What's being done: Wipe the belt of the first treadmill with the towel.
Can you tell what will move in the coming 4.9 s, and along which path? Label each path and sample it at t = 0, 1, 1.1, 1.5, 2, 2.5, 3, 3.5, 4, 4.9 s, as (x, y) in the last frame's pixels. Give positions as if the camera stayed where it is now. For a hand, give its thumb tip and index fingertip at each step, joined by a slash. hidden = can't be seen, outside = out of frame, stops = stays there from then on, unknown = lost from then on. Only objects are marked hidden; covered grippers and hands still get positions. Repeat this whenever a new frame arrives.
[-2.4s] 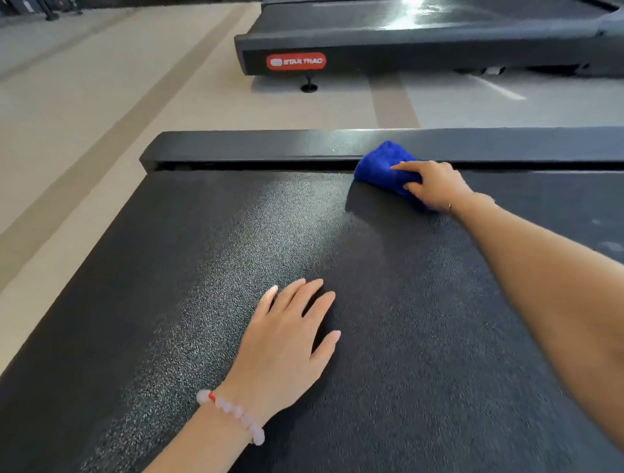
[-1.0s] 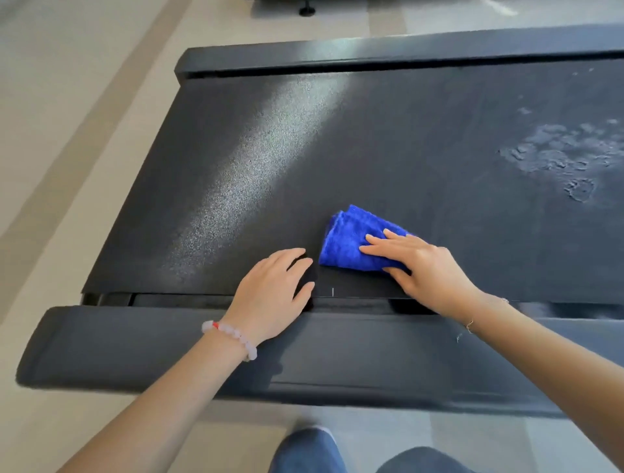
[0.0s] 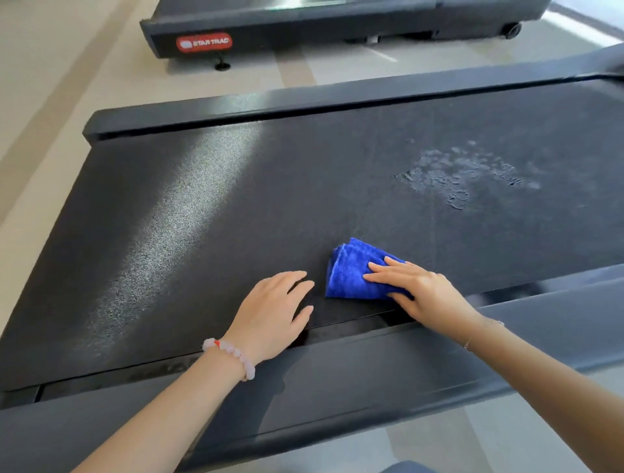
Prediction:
blue folded towel: (363, 272) (332, 146) (331, 140) (317, 122) (318, 113) (361, 156) (393, 219) (413, 263) (439, 281) (419, 202)
left hand: (306, 305)/(303, 291) (347, 223)/(339, 217) (351, 220)/(342, 215) (347, 211)/(339, 205) (351, 203)/(340, 200) (382, 254)/(366, 254) (388, 295)/(367, 268) (387, 295)/(369, 270) (389, 302)/(375, 282) (406, 250)/(390, 241)
right hand: (393, 291)/(366, 277) (353, 153)/(335, 145) (351, 147)/(333, 139) (336, 125)/(319, 119) (335, 117)/(320, 110) (382, 163)/(362, 154) (419, 229)/(395, 219) (446, 280)/(427, 268) (474, 296)/(446, 288) (442, 209)/(427, 201)

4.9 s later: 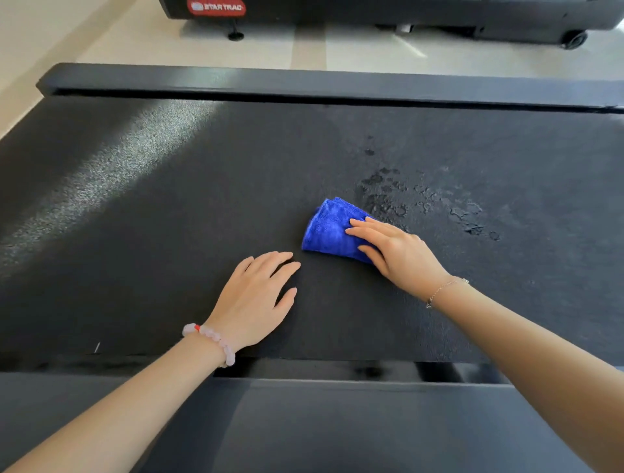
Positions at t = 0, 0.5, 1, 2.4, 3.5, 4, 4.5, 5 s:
blue folded towel: (339, 230) (333, 159) (324, 108) (360, 109) (377, 105) (382, 140) (388, 208) (402, 299)
left hand: (292, 288)/(292, 270) (323, 226)/(314, 210) (323, 200)/(319, 190) (301, 196)/(295, 188) (310, 205)/(307, 198) (334, 243)/(328, 233) (338, 294)/(331, 269) (350, 316)/(340, 276)
right hand: (364, 245)/(350, 231) (352, 168)/(341, 158) (341, 114)/(334, 106) (373, 120)/(365, 106) (391, 117)/(382, 104) (400, 154)/(386, 139) (411, 228)/(392, 208) (431, 326)/(405, 303)

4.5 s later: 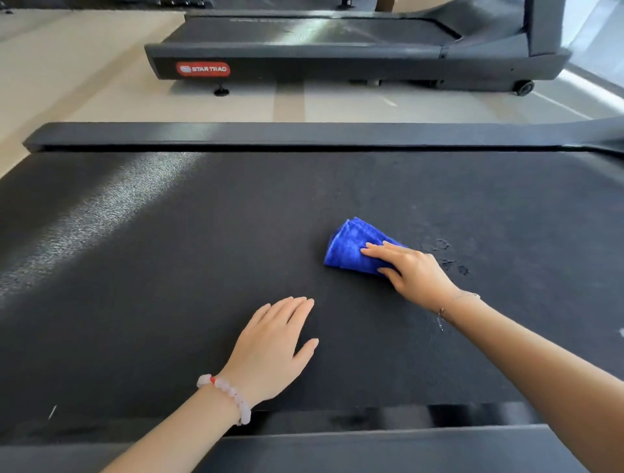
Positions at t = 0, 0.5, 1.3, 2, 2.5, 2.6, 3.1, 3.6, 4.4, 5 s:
blue folded towel: (360, 248) (375, 341) (403, 308) (377, 187) (377, 151) (382, 149) (410, 155) (433, 219) (460, 338) (511, 360)
left hand: (311, 339)/(305, 312) (324, 362)/(314, 319) (352, 366)/(334, 341) (387, 276)/(371, 255) (387, 247)/(371, 236) (386, 244)/(372, 234) (396, 255)/(382, 240) (419, 317)/(398, 308) (431, 394)/(402, 338) (473, 410)/(439, 352)
right hand: (383, 266)/(363, 247) (407, 368)/(379, 345) (435, 329)/(414, 309) (399, 196)/(383, 184) (393, 160)/(381, 150) (397, 159)/(386, 148) (424, 164)/(413, 154) (455, 232)/(437, 217) (494, 362)/(468, 341) (550, 387)/(520, 361)

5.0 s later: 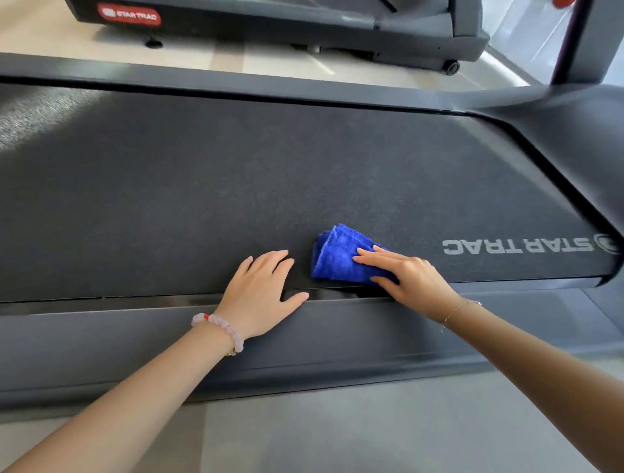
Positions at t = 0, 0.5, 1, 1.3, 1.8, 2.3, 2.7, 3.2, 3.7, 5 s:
blue folded towel: (349, 257) (349, 202) (341, 138) (338, 118) (359, 110) (378, 116) (384, 145) (396, 205) (413, 249) (436, 174)
left hand: (307, 288)/(294, 252) (333, 251)/(317, 228) (349, 203)/(330, 194) (355, 188)/(339, 183) (358, 185)/(343, 183) (363, 185)/(349, 167) (374, 211)/(359, 192) (392, 263)/(373, 232) (400, 289)/(373, 258) (422, 232)/(402, 218)
right hand: (374, 275)/(355, 256) (372, 215)/(355, 200) (359, 148)/(346, 136) (355, 127)/(343, 117) (372, 118)/(363, 109) (391, 125)/(382, 116) (400, 157)/(388, 145) (417, 219)/(401, 204) (438, 264)/(420, 248) (454, 186)/(440, 173)

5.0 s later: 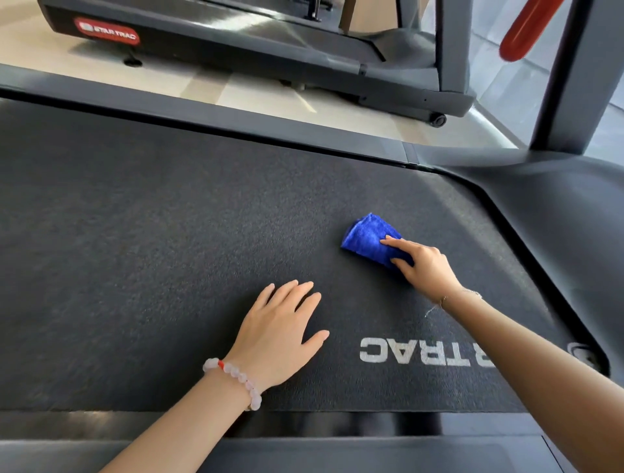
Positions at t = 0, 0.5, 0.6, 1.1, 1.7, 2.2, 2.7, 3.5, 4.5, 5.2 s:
blue folded towel: (376, 241) (373, 196) (373, 192) (369, 170) (407, 175) (419, 202) (431, 264) (455, 342) (451, 373) (370, 379)
left hand: (327, 328)/(315, 299) (338, 286)/(324, 270) (340, 279)/(326, 264) (344, 276)/(329, 264) (356, 248)/(344, 232) (356, 256)/(346, 232) (378, 323)/(371, 290) (419, 374)/(410, 332) (344, 382)/(339, 336) (293, 395)/(291, 342)
right hand: (396, 259)/(381, 240) (389, 212)/(379, 196) (388, 206)/(378, 192) (383, 181)/(373, 168) (419, 187)/(411, 175) (432, 217)/(422, 202) (451, 288)/(435, 265) (484, 379)/(464, 349) (481, 410)/(458, 382) (399, 412)/(378, 383)

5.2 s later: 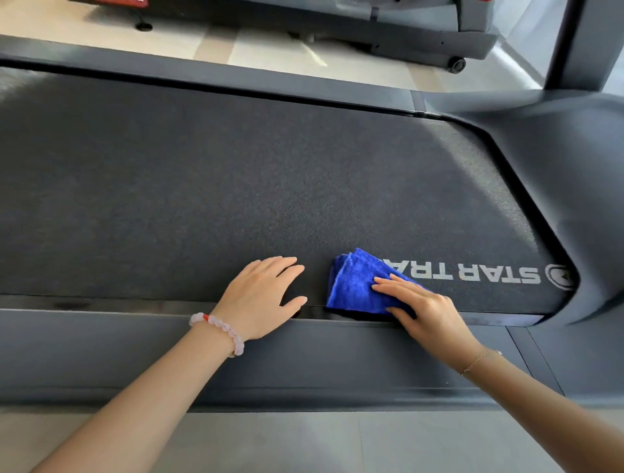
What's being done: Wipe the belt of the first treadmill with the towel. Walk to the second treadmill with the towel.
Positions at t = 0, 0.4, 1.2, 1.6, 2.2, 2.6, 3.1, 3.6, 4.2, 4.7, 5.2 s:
blue folded towel: (368, 285) (366, 276) (235, 256) (127, 299) outside hidden hidden hidden hidden hidden hidden
left hand: (307, 291)/(305, 257) (289, 278)/(287, 253) (101, 272)/(104, 259) outside outside unknown
right hand: (390, 308)/(373, 286) (384, 288)/(372, 269) (253, 251)/(234, 237) (146, 286)/(117, 276) outside unknown

